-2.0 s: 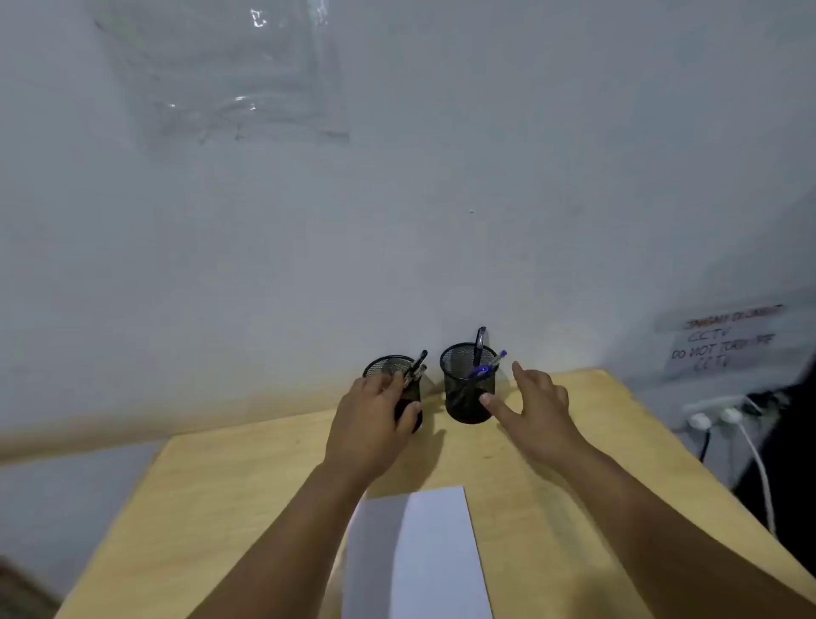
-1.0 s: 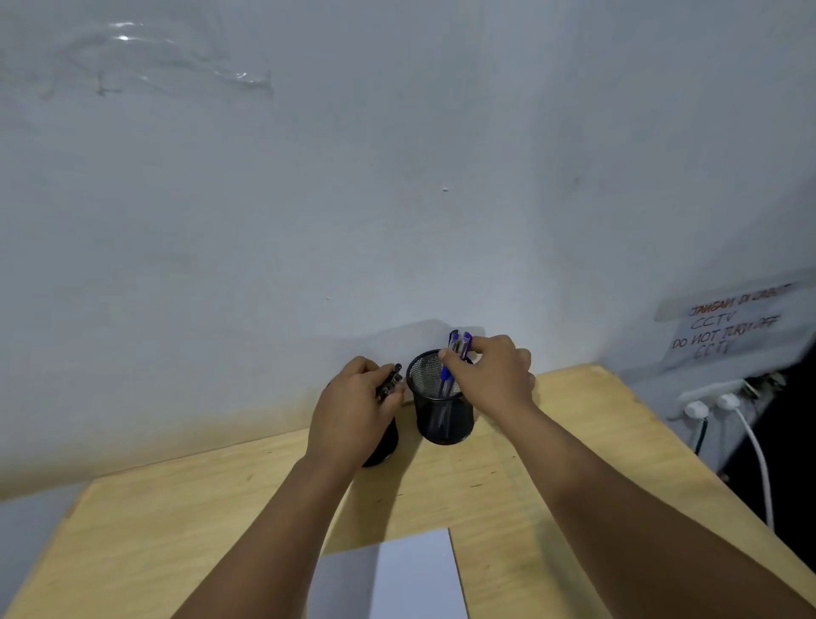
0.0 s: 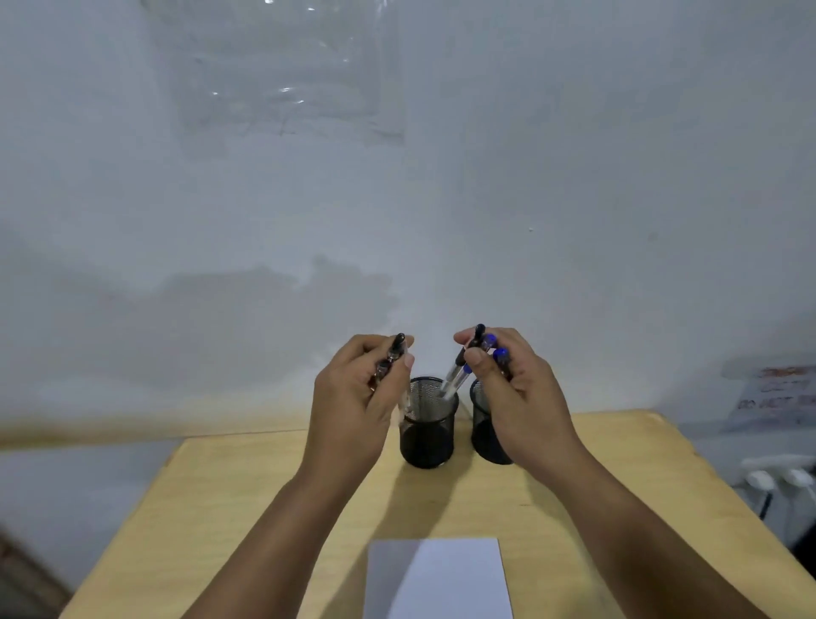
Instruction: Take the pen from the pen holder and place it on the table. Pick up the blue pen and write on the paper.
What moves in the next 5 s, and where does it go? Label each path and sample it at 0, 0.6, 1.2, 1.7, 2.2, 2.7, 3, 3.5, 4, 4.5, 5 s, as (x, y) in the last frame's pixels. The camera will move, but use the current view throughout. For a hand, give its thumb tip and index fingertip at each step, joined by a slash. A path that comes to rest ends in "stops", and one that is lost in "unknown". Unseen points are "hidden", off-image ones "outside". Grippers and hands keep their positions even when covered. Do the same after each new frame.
bunch of black pens: (386, 365) outside outside outside outside stops
blue pen with clear barrel: (474, 361) outside outside outside outside outside (421, 578) (462, 574) (475, 563) outside (500, 593)
blue pen with clear barrel: (468, 364) outside outside outside stops
blue and clear pen cap: hidden hidden hidden (315, 564) (309, 570) (341, 550) (385, 545) (423, 547) (383, 521) (353, 539) (353, 548)
left hand: (404, 352)/(417, 346) (276, 523)/(254, 574) (254, 548)/(249, 548) (272, 581)/(279, 573) (286, 607)/(298, 580) (331, 577)/(343, 531) (374, 561)/(376, 540) (420, 564)/(424, 554) (368, 535)/(375, 529) (350, 551)/(322, 594) outside
right hand: (471, 348)/(455, 337) (287, 531)/(282, 564) (275, 548)/(287, 535) (311, 607)/(312, 602) outside/(320, 598) outside/(360, 604) (426, 590)/(414, 579) (427, 564)/(432, 569) (449, 542)/(432, 539) (449, 569)/(436, 556) (463, 576)/(463, 549)

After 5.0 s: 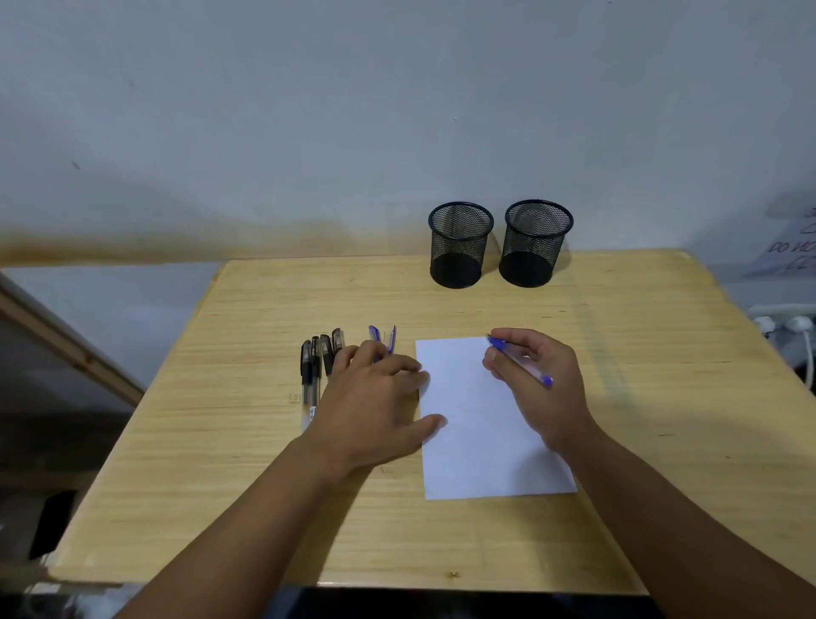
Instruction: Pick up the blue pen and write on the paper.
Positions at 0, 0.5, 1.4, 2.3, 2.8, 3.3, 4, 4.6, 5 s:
blue pen with clear barrel: (520, 362) (490, 322) (473, 312) (470, 317) (474, 315) (473, 318) (475, 319) stops
right hand: (489, 354)/(490, 336) (449, 337)/(449, 324) (429, 330)/(435, 327) (425, 333)/(431, 332) (429, 332)/(437, 331) (429, 333)/(437, 332) (431, 333)/(439, 332) stops

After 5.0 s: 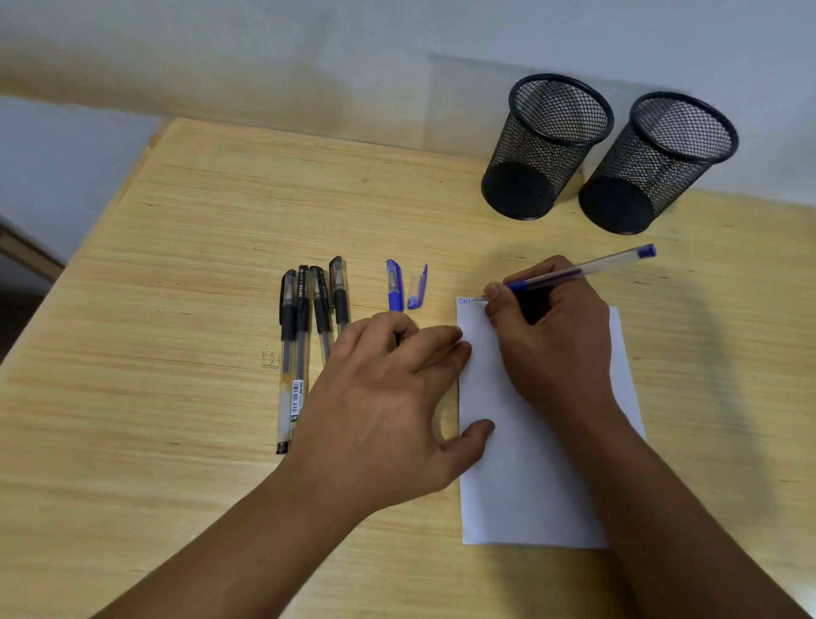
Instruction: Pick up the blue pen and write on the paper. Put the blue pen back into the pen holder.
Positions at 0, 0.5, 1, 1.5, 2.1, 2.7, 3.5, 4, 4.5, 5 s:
blue pen with clear barrel: (567, 273) (566, 273) (576, 272) (591, 265) (696, 349) (750, 399) (697, 369) (665, 406) (655, 416) (685, 371)
blue and clear pen cap: (417, 287) (417, 287) (417, 287) (417, 287) (414, 283) (412, 279) (565, 389) (578, 416) (574, 419) (594, 388)
left hand: (489, 425)/(461, 353) (488, 425)/(461, 353) (487, 424)/(460, 358) (488, 428)/(456, 371) (462, 314)/(449, 278) (409, 281)/(419, 274) (551, 413)/(580, 395) (569, 419)/(575, 413) (553, 432)/(569, 420) (569, 402)/(577, 386)
right hand: (491, 282)/(504, 283) (488, 283)/(502, 284) (499, 278)/(510, 282) (533, 267)/(524, 273) (630, 357)/(632, 365) (693, 403)/(696, 418) (633, 404)/(650, 396) (608, 432)/(618, 423) (633, 451)/(617, 424) (658, 417)/(641, 386)

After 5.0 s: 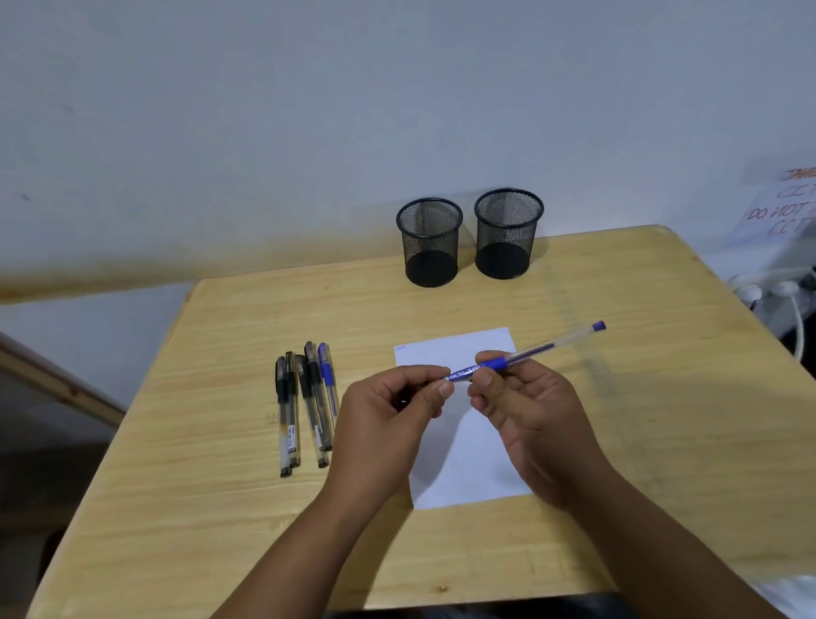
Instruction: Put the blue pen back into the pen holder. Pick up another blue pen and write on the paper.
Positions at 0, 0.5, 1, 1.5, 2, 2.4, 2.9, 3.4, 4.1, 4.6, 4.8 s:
blue pen with clear barrel: (527, 352) (485, 226) (446, 236) (442, 232) stops
blue pen with clear barrel: (330, 388) (330, 388) (330, 388) (330, 388) (330, 388) (318, 398) (372, 388) (410, 382) (424, 370) (448, 388) (452, 390)
blue and clear pen cap: (462, 374) (506, 275) (471, 211) (466, 208) stops
blue and clear pen cap: (324, 354) (324, 354) (324, 354) (324, 354) (324, 354) (300, 358) (335, 365) (380, 372) (385, 349) (358, 347) (354, 339)
left hand: (445, 385)/(446, 374) (419, 279)/(401, 264) (436, 243)/(413, 222) (418, 243)/(396, 228) (327, 333)/(339, 321) (312, 348)/(328, 335) (347, 358)/(357, 347) (378, 363)/(391, 361) (374, 344)/(384, 347) (353, 342)/(351, 334) (354, 348)/(349, 329)
right hand: (481, 376)/(472, 362) (497, 251)/(490, 246) (451, 208)/(449, 218) (444, 196)/(446, 169) (337, 378)/(343, 369) (337, 400)/(330, 388) (405, 396)/(388, 392) (396, 375)/(392, 375) (405, 362)/(422, 373) (446, 365)/(434, 346) (447, 365)/(438, 345)

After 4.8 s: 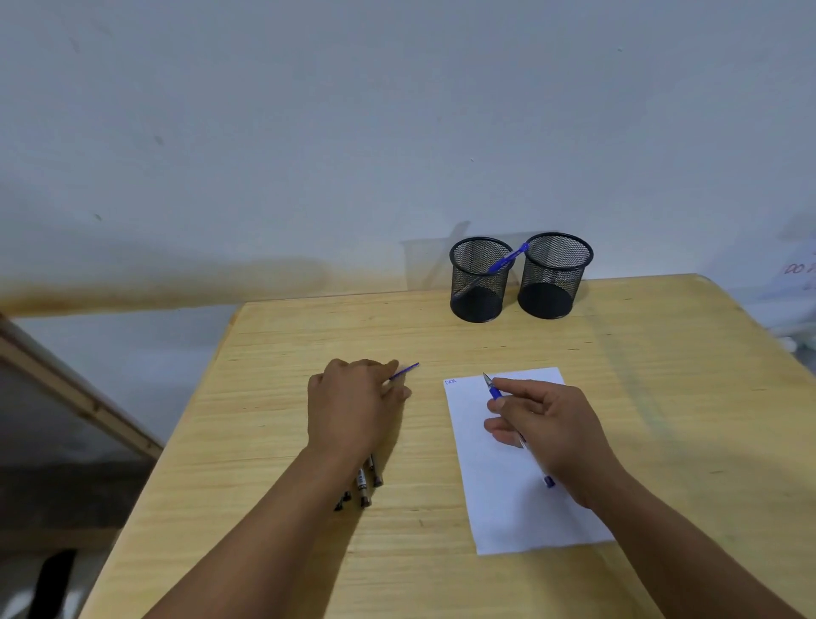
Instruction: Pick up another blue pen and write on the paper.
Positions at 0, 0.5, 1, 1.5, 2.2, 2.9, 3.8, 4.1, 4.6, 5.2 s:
blue pen with clear barrel: (518, 430) (527, 396) (527, 361) (517, 351) (519, 353) (517, 355) (521, 353) stops
left hand: (404, 380)/(398, 361) (480, 457)/(457, 424) (481, 460)/(458, 422) stops
right hand: (503, 403)/(494, 382) (509, 392)/(497, 369) (485, 374)/(482, 367) (474, 370)/(479, 367) (472, 372)/(477, 373) (470, 373)/(477, 374) (472, 374)/(479, 372) stops

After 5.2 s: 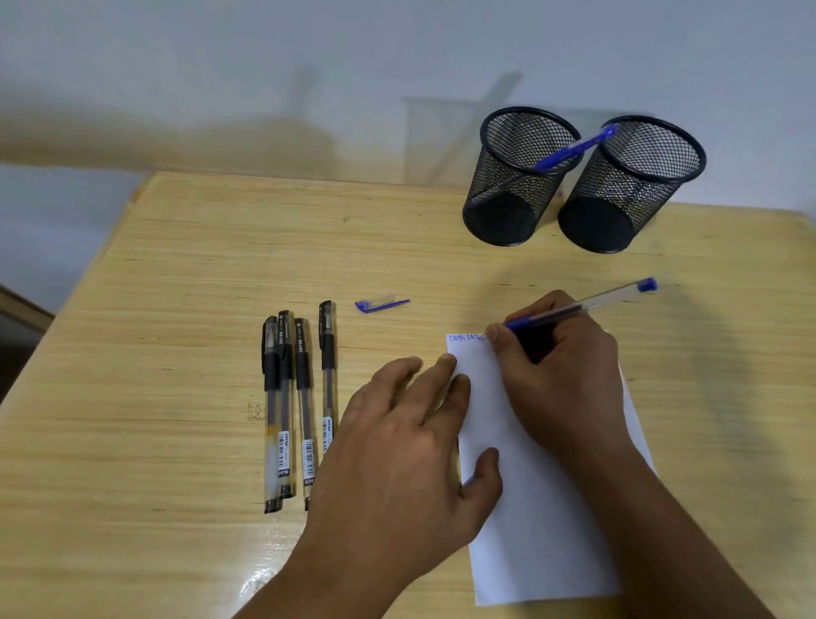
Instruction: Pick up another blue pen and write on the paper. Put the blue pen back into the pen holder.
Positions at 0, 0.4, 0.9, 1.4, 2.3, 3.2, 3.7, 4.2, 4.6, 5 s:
blue pen with clear barrel: (574, 308) (576, 306) (593, 303) (647, 326) (736, 347) (715, 357) (708, 252) (652, 165) (566, 164) (568, 160)
blue and clear pen cap: (381, 304) (381, 304) (381, 304) (381, 304) (468, 322) (569, 355) (598, 309) (722, 186) (656, 160) (599, 138)
left hand: (482, 458)/(452, 391) (483, 456)/(452, 389) (484, 454)/(453, 388) (493, 445)/(451, 422) (451, 312)/(459, 305) (560, 356)/(571, 368) (611, 334)/(615, 305) (548, 234)/(469, 168) (547, 220)/(521, 179) (543, 227)/(512, 175)
right hand: (493, 322)/(505, 324) (493, 322)/(504, 322) (514, 309)/(517, 314) (562, 335)/(560, 340) (632, 348)/(646, 337) (624, 352)/(626, 350) (660, 270)/(671, 264) (697, 170)/(679, 168) (579, 137)/(575, 147) (578, 133)/(582, 115)

